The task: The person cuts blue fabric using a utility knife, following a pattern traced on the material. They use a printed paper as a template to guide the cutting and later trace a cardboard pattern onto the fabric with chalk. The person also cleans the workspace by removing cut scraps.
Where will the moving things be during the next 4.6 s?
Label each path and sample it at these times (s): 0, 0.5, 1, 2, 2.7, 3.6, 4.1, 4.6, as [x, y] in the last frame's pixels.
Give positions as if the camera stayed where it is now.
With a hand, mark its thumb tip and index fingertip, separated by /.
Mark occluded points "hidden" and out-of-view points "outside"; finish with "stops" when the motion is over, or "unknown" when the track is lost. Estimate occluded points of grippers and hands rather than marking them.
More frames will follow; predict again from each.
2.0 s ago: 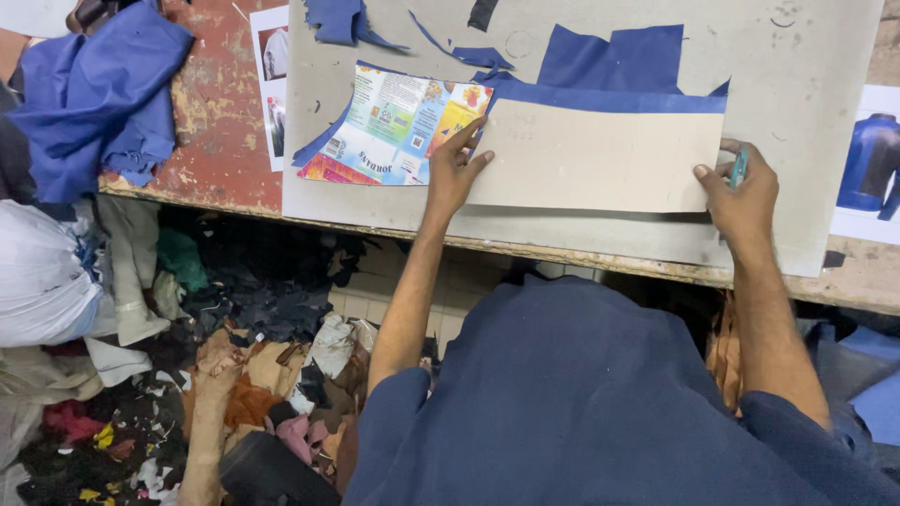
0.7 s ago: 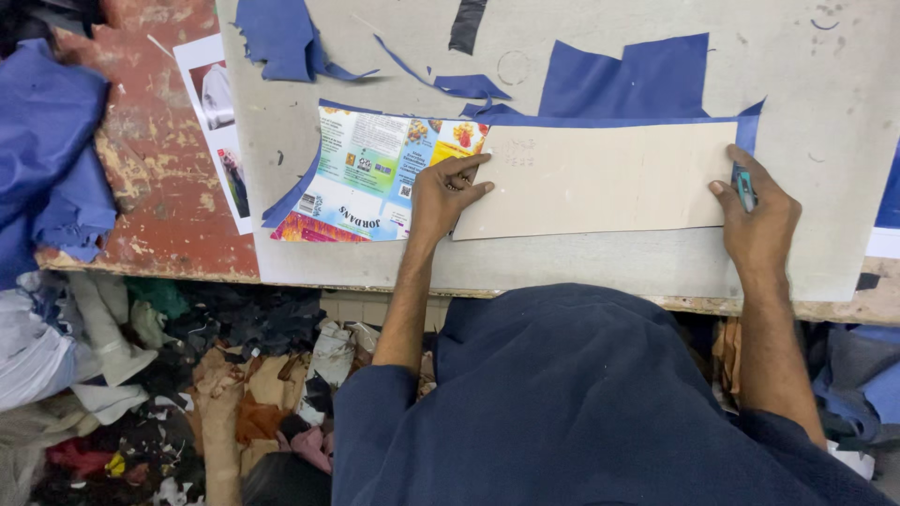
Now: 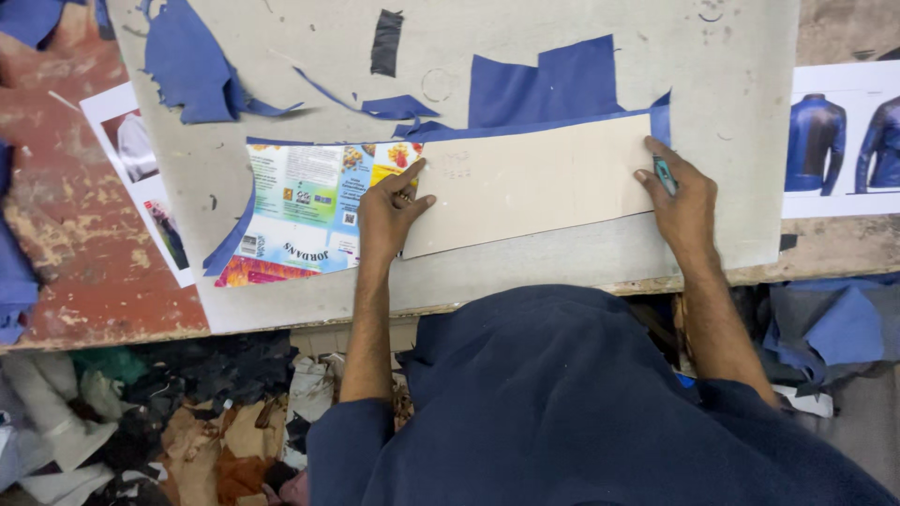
beige cardboard pattern: [534, 183] [531, 184] [535, 185] [537, 180] [533, 167] [525, 156] [527, 163] [529, 171]
teal utility knife: [664, 176] [661, 178] [667, 182] [656, 171] [634, 149] [438, 112] hidden hidden
left hand: [434, 206]/[419, 160] [433, 205]/[417, 162] [432, 206]/[417, 161] [435, 197]/[421, 155] [448, 162]/[410, 147] [514, 138]/[400, 132] [515, 144]/[401, 132] [507, 152]/[412, 142]
right hand: [637, 174]/[651, 139] [638, 178]/[651, 144] [645, 181]/[659, 144] [634, 180]/[646, 147] [619, 178]/[634, 135] [452, 113]/[460, 97] [418, 115]/[418, 103] [466, 126]/[456, 114]

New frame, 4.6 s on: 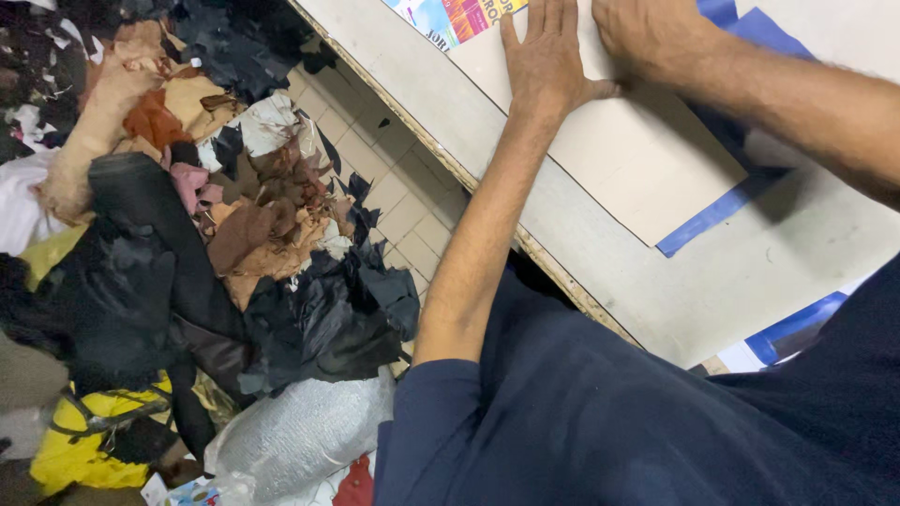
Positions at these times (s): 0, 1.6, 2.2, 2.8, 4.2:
beige cardboard pattern: [613, 134] [623, 113] [627, 121] [624, 115] [594, 89]
teal utility knife: hidden hidden outside [716, 104] [753, 157]
left hand: [618, 97]/outside [637, 83]/outside [641, 90]/outside [642, 87]/outside [692, 196]/[734, 167]
right hand: [619, 35]/[625, 12] [876, 15]/[890, 5] outside [738, 122]/[752, 123] [751, 179]/[758, 175]

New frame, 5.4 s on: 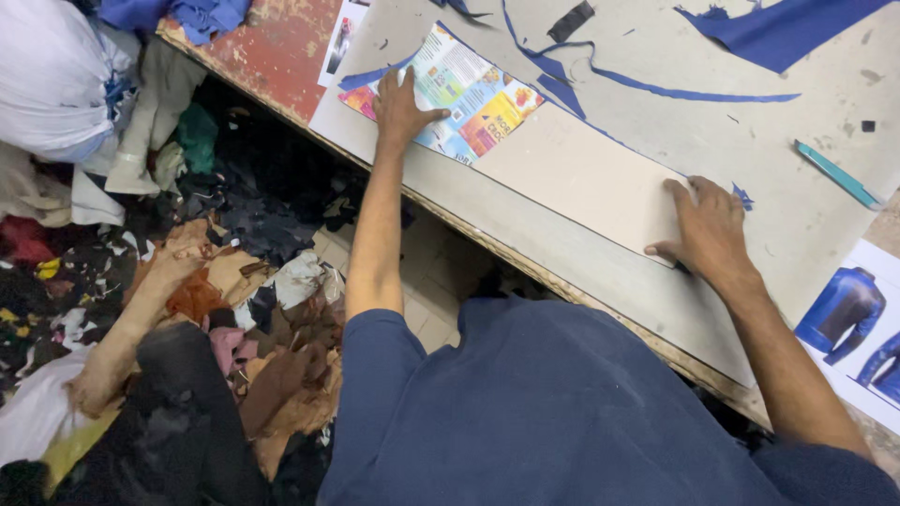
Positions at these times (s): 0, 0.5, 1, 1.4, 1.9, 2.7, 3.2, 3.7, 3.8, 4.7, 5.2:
beige cardboard pattern: [588, 180] [613, 196] hidden hidden hidden hidden hidden hidden hidden hidden outside
printed cereal-box template: [450, 96] [449, 87] [502, 16] outside stops
long blue fabric panel: [598, 131] [598, 131] [598, 131] [547, 130] [555, 138] [587, 214] [597, 240] [602, 244] [592, 233] [517, 208] outside
left hand: [455, 114]/[413, 55] [419, 73]/[408, 56] [469, 20]/outside [400, 110]/[384, 84] [401, 112]/[388, 94] [442, 114]/[419, 133] [457, 161]/[442, 154] [454, 156]/[446, 157] [454, 158]/[448, 161] [505, 228]/[518, 230] outside
right hand: [648, 252]/[671, 182] [703, 222]/[723, 216] [749, 210]/[811, 200] [687, 285]/[725, 290] [705, 283]/[725, 287] [789, 359]/[791, 362] [755, 356]/[767, 359] [751, 348]/[761, 349] [721, 321]/[742, 322] [463, 300]/[492, 301] [505, 419]/[525, 432]

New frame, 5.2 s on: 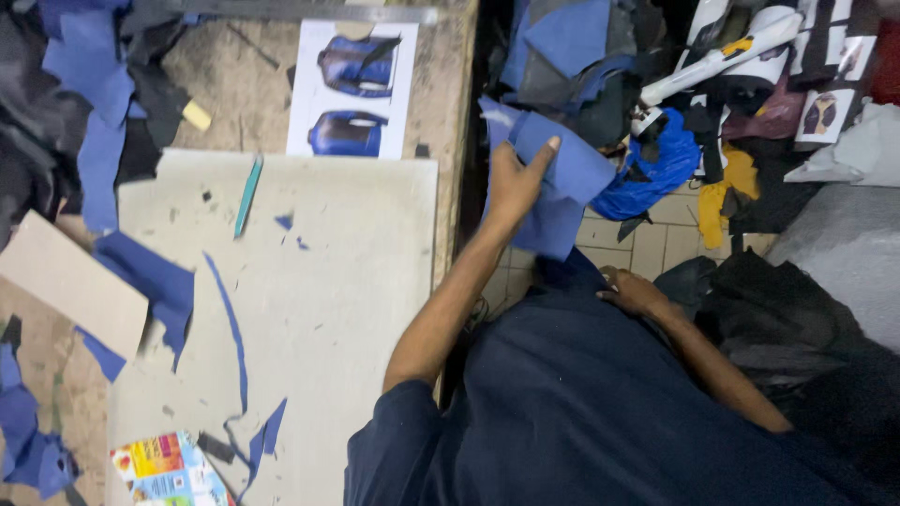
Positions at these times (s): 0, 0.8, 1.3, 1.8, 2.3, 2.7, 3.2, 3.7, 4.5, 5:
beige cardboard pattern: [73, 285] [73, 285] [73, 285] [73, 285] [73, 285] [73, 285] [73, 285] [45, 317] [30, 343] [30, 343]
long blue fabric panel: [555, 176] [564, 23] [564, 23] hidden hidden hidden hidden hidden hidden hidden
notched blue fabric offcut: [157, 288] [157, 288] [157, 288] [157, 288] [157, 288] [157, 288] [131, 273] [124, 237] [38, 10] hidden
long thin blue strip: [233, 330] [233, 330] [233, 330] [233, 330] [240, 360] [215, 405] [115, 499] stops
triangular blue fabric offcut: [103, 356] [103, 356] [103, 356] [103, 356] [103, 356] [103, 356] [103, 356] [103, 356] [82, 315] outside
long ragged blue offcut: [101, 148] [101, 148] [101, 148] [101, 148] [101, 148] [101, 148] [101, 148] [101, 148] [96, 119] [120, 352]
left hand: [560, 141]/[552, 145] [553, 101]/[535, 91] [480, 247]/[482, 240] [326, 437]/[308, 436] outside outside/[179, 493] outside [154, 367]/[74, 401] [136, 328]/[111, 318] [176, 384]/[155, 360]
right hand: [593, 295]/[597, 266] [644, 230]/[642, 208] [488, 123]/[470, 115] [329, 367]/[286, 378] [311, 431]/[304, 445] [286, 453]/[270, 461] [218, 323]/[176, 285] [148, 227]/[112, 212] [42, 68]/[40, 63] [226, 352]/[219, 358]

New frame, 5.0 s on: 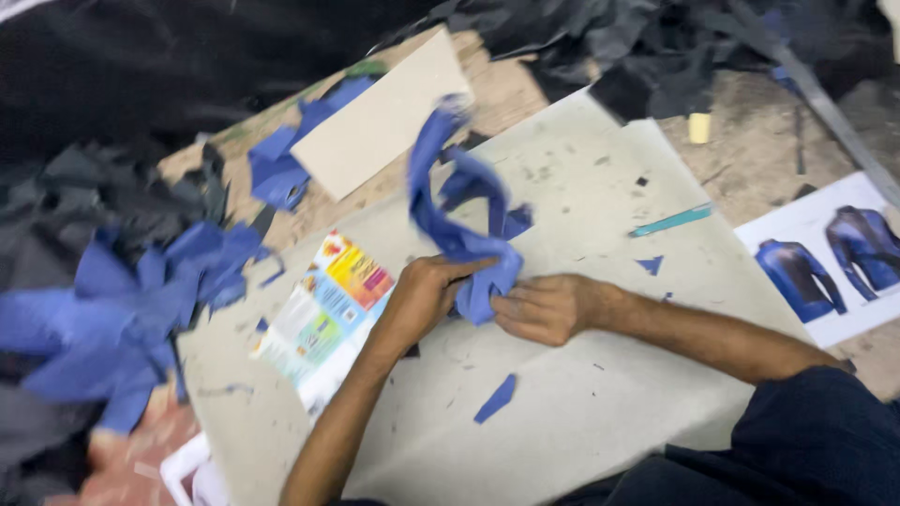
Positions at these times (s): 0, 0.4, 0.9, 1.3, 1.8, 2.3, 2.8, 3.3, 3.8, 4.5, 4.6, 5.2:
printed cereal-box template: [323, 320] [323, 320] [323, 320] [323, 320] [323, 320] [323, 320] [323, 350] [328, 345] [364, 368] [684, 405] [699, 402] [897, 133]
triangular blue fabric offcut: [513, 221] [513, 221] [513, 221] [385, 276] [379, 285] [316, 172] [369, 193] [369, 193] [369, 193] hidden hidden hidden
long ragged blue offcut: [461, 211] [166, 255] [203, 268] hidden hidden hidden hidden hidden hidden hidden hidden hidden
bunch of blue fabric scraps: [98, 323] [98, 323] [113, 327] [148, 291] [210, 252] [288, 163] [266, 183] [266, 183] [279, 168] [342, 247] stops
small pointed blue scrap: [495, 398] [495, 398] [495, 398] [495, 398] [495, 398] [495, 398] [495, 398] [495, 398] [495, 398] [495, 398] [495, 398] [480, 375]
left hand: [465, 282]/[484, 252] [106, 277]/[93, 267] [163, 359]/[65, 425] [139, 269]/[119, 257] [237, 273]/[140, 281] [261, 168]/[204, 139] [168, 301]/[123, 293] [150, 329]/[125, 333] [261, 173]/[193, 105] [381, 246]/[334, 220] [441, 281]/[392, 260] [445, 393]/[435, 391]
right hand: [517, 306]/[512, 305] [512, 328]/[503, 327] [448, 343]/[419, 327] [378, 216]/[371, 207] [398, 262]/[385, 247] [350, 239]/[328, 195] [348, 342]/[299, 298] [359, 332]/[301, 285] [364, 331]/[330, 303] [738, 454]/[754, 402] [759, 446]/[776, 397] [738, 257]/[749, 241]

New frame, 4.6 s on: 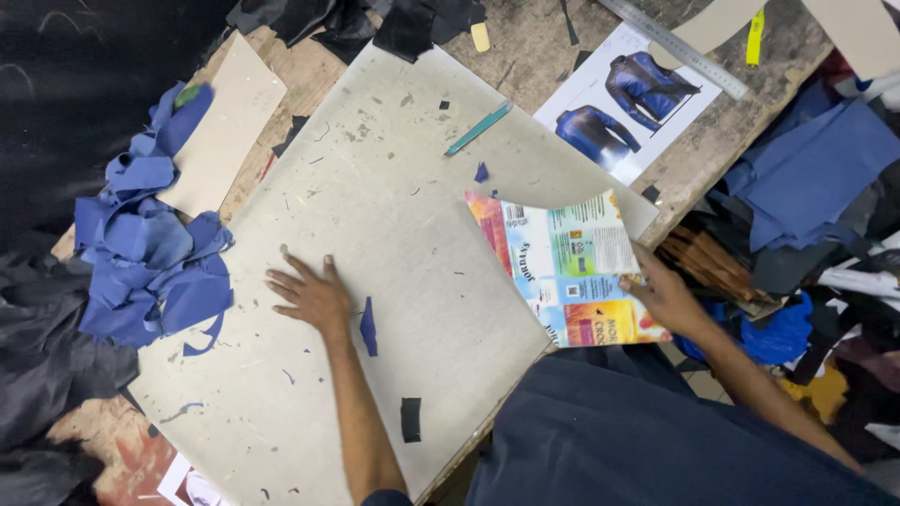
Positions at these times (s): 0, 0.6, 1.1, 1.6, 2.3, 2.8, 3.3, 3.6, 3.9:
printed cereal-box template: [574, 270] outside stops
teal utility knife: [478, 129] [478, 129] [478, 129] [459, 142] [554, 66] [578, 66] stops
small pointed blue scrap: [368, 327] [365, 322] [495, 176] [566, 247] [399, 392] [456, 360] hidden hidden hidden
small black strip: [411, 419] [411, 419] [411, 419] [411, 419] [403, 425] [435, 377] hidden hidden hidden
tiny blue triangular scrap: [481, 173] [481, 173] [471, 177] [507, 210] [554, 255] hidden hidden hidden hidden
left hand: [330, 258]/[279, 257] [364, 347]/[355, 349] [488, 187]/[483, 183] [532, 281]/[533, 264] [389, 421]/[378, 425] [422, 370]/[419, 364] [674, 236]/[672, 208] [449, 266]/[400, 282] [700, 242]/[662, 213]
right hand: [622, 285]/[624, 240] [559, 136]/[559, 119] [560, 232]/[553, 232] [480, 158]/[456, 151] [572, 80]/[557, 62] [615, 291]/[570, 281] [617, 309]/[578, 301] [603, 209]/[584, 206] [615, 148]/[601, 143]

